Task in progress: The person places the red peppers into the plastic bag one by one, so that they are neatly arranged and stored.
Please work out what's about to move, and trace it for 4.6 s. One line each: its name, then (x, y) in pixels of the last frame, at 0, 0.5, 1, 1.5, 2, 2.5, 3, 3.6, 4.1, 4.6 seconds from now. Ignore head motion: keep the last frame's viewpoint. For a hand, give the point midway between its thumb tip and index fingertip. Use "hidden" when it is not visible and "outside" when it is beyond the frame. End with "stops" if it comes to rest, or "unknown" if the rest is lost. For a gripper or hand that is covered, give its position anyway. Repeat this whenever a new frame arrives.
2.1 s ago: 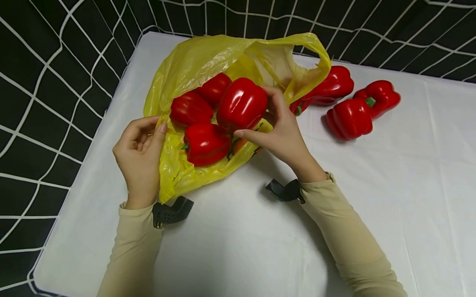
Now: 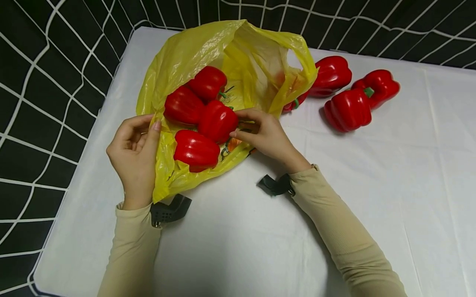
right hand: (243, 128) (245, 126) (251, 119) (278, 116) (325, 93) (366, 81) (400, 87) (396, 95) (388, 97) (387, 96)

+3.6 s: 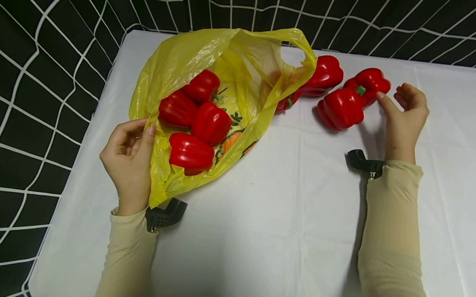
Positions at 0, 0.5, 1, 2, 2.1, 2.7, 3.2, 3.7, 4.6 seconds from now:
red bell pepper: (368, 85) (368, 85) (367, 85) (378, 87) (380, 87) (398, 72) (411, 55) (403, 51) (338, 68)
right hand: (387, 93) (379, 95) (378, 94) (381, 92) (383, 91) (402, 79) (414, 62) (406, 55) (346, 71)

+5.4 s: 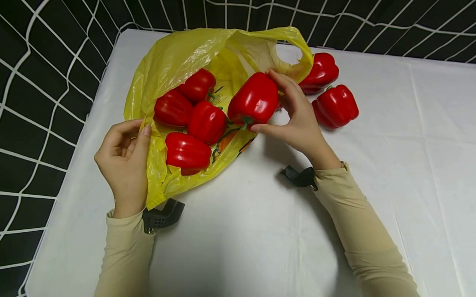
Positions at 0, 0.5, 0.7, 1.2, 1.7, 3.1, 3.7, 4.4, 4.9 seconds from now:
red bell pepper: (254, 101) (248, 106) (245, 110) (245, 111) (238, 106) (232, 102) stops
right hand: (270, 103) (263, 108) (262, 110) (268, 114) (265, 113) (270, 110) (298, 103) (330, 98) (343, 96)

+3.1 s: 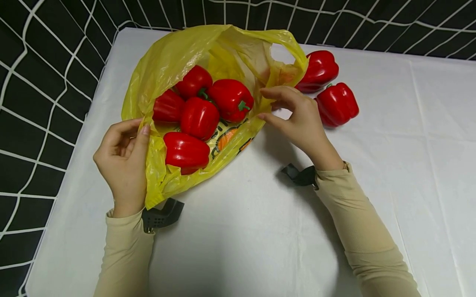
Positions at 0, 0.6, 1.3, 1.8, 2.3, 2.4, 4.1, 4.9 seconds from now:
right hand: (269, 108) (297, 102) (330, 96) (343, 94) (347, 94) (348, 94) (334, 107) (332, 110)

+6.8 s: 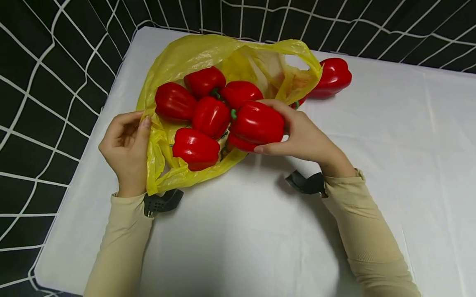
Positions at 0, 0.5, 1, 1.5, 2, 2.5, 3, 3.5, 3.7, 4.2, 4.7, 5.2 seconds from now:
red bell pepper: (257, 126) (202, 112) (178, 107) stops
right hand: (264, 127) (217, 117) (198, 110) (198, 108) (220, 111) (258, 113) (320, 85) (358, 69) (360, 68) (359, 75) (344, 84) (340, 85)

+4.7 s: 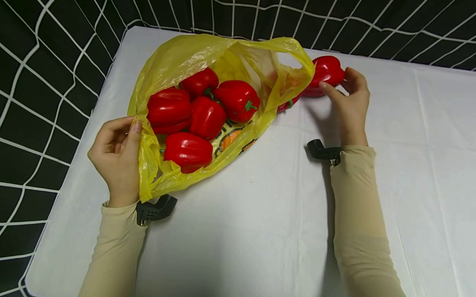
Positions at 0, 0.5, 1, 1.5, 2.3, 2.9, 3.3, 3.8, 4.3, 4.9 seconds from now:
red bell pepper: (324, 75) (325, 74) (323, 74) (326, 73) (325, 72) (323, 69) (324, 66) (337, 56) (349, 35) hidden
right hand: (337, 82) (332, 83) (331, 85) (341, 87) (331, 82) (328, 82) (329, 78) (347, 69) (368, 50) (356, 48)

